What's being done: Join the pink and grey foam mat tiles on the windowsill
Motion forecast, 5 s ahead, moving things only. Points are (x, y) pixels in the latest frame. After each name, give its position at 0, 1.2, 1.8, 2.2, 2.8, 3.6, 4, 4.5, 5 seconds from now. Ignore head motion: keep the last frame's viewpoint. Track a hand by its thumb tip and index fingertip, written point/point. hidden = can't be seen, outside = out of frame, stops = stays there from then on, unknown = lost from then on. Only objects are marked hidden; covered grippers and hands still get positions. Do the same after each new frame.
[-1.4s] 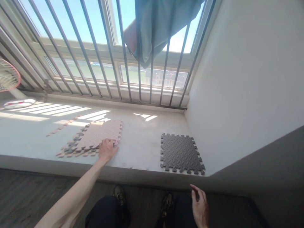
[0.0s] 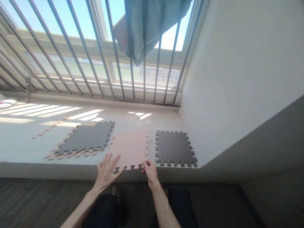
pink foam mat tile: (129, 150) (140, 145) stops
grey foam mat tile: (87, 137) (87, 137) (87, 137) (87, 137) (87, 137) (87, 137) (87, 136) (85, 136) (100, 136)
left hand: (122, 167)/(119, 155) (136, 158)/(133, 150) (141, 165)/(147, 155) (144, 169)/(147, 155) (144, 169)/(147, 155) (135, 161)/(138, 151) (103, 146)/(102, 143) (102, 148)/(101, 143) (116, 141)/(116, 141)
right hand: (142, 159)/(142, 162) (162, 160)/(161, 155) (156, 166)/(155, 157) (150, 160)/(153, 151) (151, 140)/(152, 136) (144, 149)/(145, 141) (142, 161)/(142, 150) (142, 161)/(142, 150) (139, 151)/(137, 148)

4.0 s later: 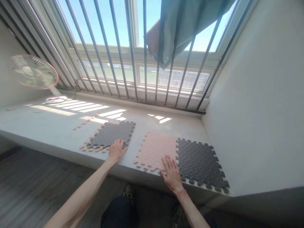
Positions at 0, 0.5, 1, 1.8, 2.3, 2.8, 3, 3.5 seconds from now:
grey foam mat tile: (113, 134) (112, 134) (126, 137) (182, 139) (189, 130) stops
left hand: (126, 146)/(125, 142) (124, 148)/(124, 142) (140, 145)/(139, 144) (171, 148)/(168, 141) (184, 133)/(180, 129) (182, 139)/(184, 134) (184, 145)/(186, 140) (187, 148)/(187, 140)
right hand: (161, 170)/(162, 158) (161, 170)/(162, 158) (160, 158)/(158, 155) (208, 150)/(203, 147) (197, 160)/(196, 155) (204, 149)/(203, 144) (200, 148)/(198, 142) (191, 146)/(191, 140)

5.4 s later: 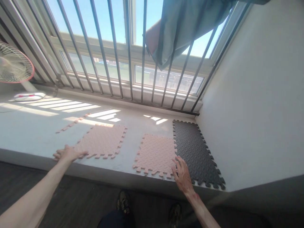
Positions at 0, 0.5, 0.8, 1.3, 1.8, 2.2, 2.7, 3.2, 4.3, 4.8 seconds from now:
pink foam mat tile: (98, 141) (110, 135) (132, 132) (161, 129) stops
left hand: (88, 149)/(72, 144) (98, 138)/(90, 140) unknown
right hand: (173, 167)/(172, 159) (163, 164)/(161, 156) (160, 146)/(159, 144) (175, 135)/(175, 136) (175, 143)/(174, 137) (176, 143)/(175, 137) (173, 143)/(173, 138) (172, 140)/(172, 137) (168, 135)/(170, 130) (170, 128)/(171, 126)

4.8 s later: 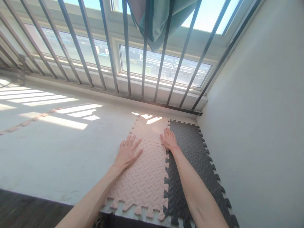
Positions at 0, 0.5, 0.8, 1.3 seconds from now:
right hand: (162, 132)/(165, 128) (164, 125)/(167, 121) (161, 124)/(166, 122) (158, 140)/(162, 132)

